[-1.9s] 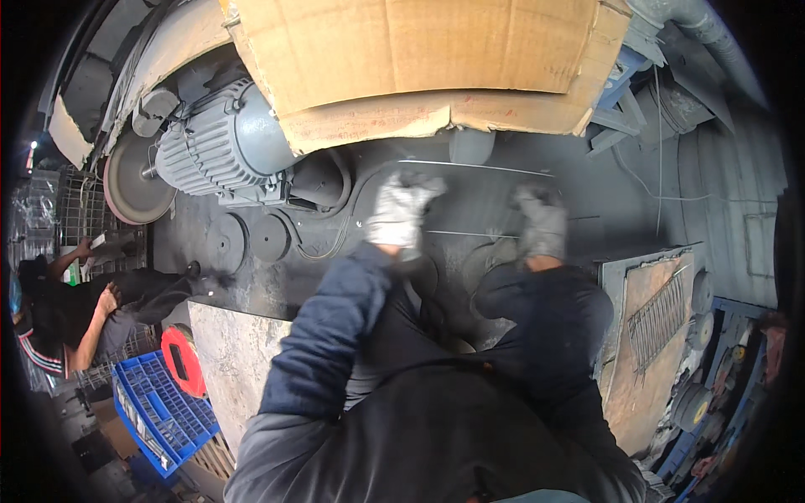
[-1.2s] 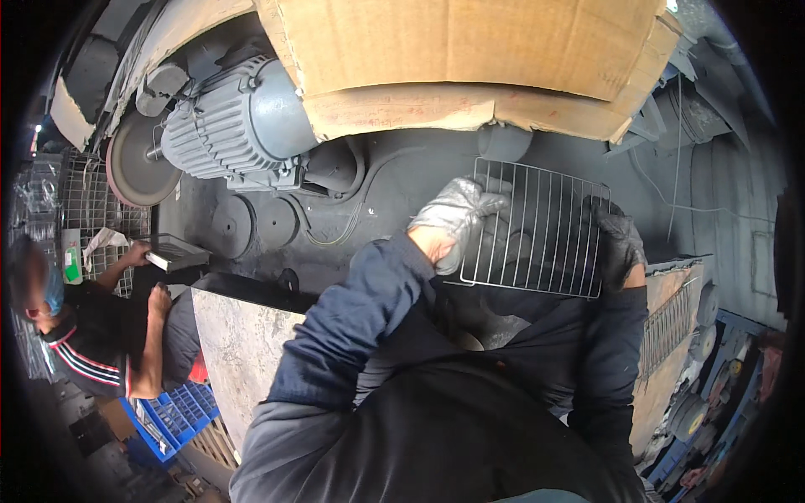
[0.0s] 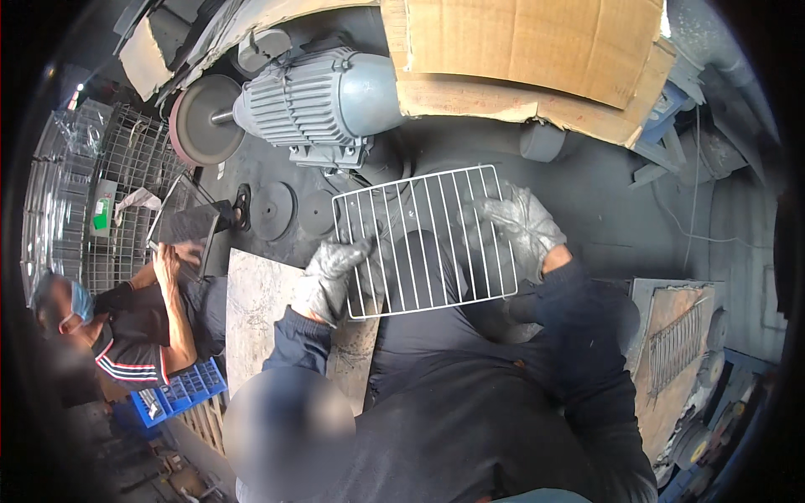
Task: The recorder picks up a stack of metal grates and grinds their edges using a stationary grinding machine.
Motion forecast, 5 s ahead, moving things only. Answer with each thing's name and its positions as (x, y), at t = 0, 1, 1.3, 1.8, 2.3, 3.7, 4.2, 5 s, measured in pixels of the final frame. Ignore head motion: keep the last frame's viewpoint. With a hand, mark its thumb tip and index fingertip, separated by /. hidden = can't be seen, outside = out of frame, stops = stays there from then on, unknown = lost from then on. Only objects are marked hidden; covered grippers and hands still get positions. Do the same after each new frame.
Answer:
wire metal grate: (425, 241) (537, 245) (530, 208) (500, 188) (476, 196) (603, 297) (724, 368) (688, 353)
left hand: (360, 248)/(371, 246) (476, 245)/(464, 203) (487, 207)/(477, 192) (459, 184)/(448, 186) (430, 163)/(439, 166) (571, 260)/(575, 260) (573, 242)/(572, 236) (549, 268)/(550, 269)
right hand: (500, 192)/(486, 189) (608, 279)/(617, 235) (585, 210)/(587, 200) (541, 176)/(550, 175) (531, 176)/(524, 175) (665, 296)/(646, 281) (709, 388)/(720, 384) (668, 374)/(679, 362)

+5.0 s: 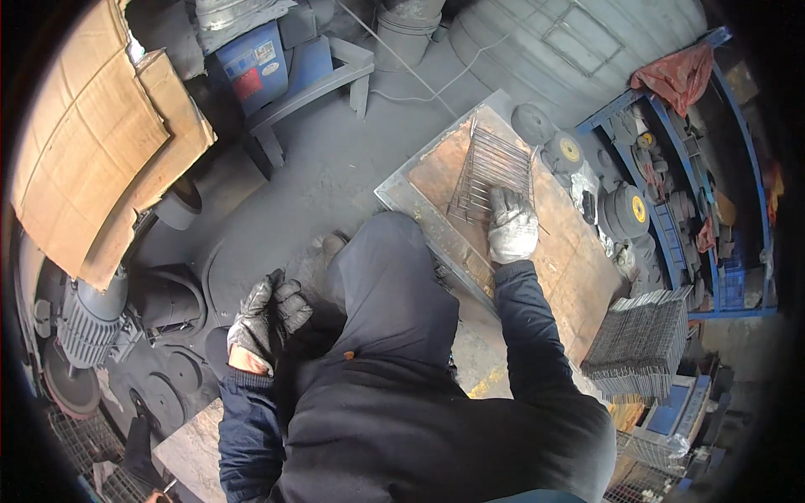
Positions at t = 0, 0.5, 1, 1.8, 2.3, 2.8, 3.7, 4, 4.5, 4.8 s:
small stack of wire metal grates: (491, 179) (500, 174) (473, 183) (469, 172) (483, 159) (554, 185) (474, 216) (403, 211) (392, 224) (415, 213)
left hand: (260, 283)/(278, 275) (252, 292)/(269, 285) (248, 308)/(264, 300) (261, 303)/(276, 295) (254, 314)/(267, 309) (313, 268)/(333, 256) (446, 194)/(473, 195) (404, 199)/(429, 194) (421, 212)/(439, 216) (435, 202)/(452, 202)
right hand: (501, 210)/(499, 190) (448, 215)/(457, 186) (481, 186)/(506, 165) (459, 214)/(477, 176) (419, 166)/(432, 158) (626, 187)/(614, 161) (562, 268)/(558, 255) (574, 248)/(575, 229) (437, 367)/(430, 288) (416, 386)/(421, 326)

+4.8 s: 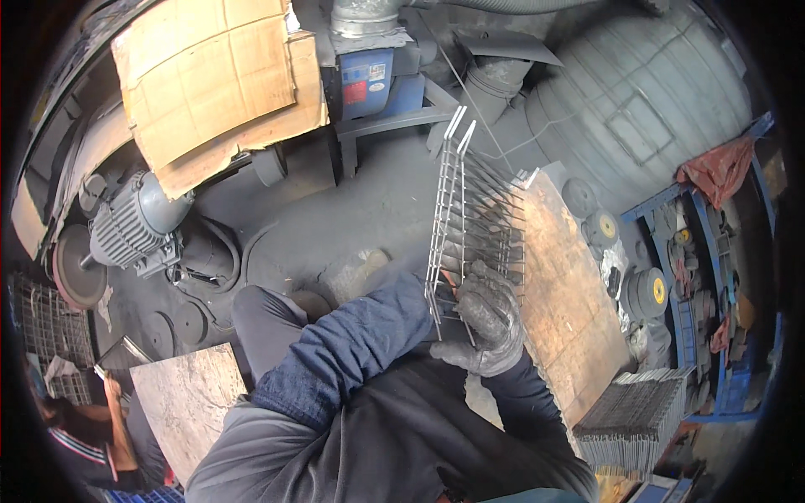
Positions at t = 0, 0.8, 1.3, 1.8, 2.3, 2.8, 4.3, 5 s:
small stack of wire metal grates: (472, 226) (450, 230) (471, 207) (550, 264) (542, 239) (514, 207) (549, 236) (717, 365)
left hand: (489, 224)/(501, 227) (474, 216)/(483, 214) (446, 198)/(452, 192) (546, 254)/(545, 217) (542, 242)/(539, 217) (500, 243)/(504, 241) (522, 221)/(533, 223) (438, 210)/(440, 198)
right hand: (435, 363)/(459, 300) (506, 237)/(489, 225) (513, 226)/(527, 199) (565, 266)/(578, 257) (555, 265)/(562, 259) (504, 280)/(523, 244) (596, 324)/(602, 299) (682, 400)/(697, 395)

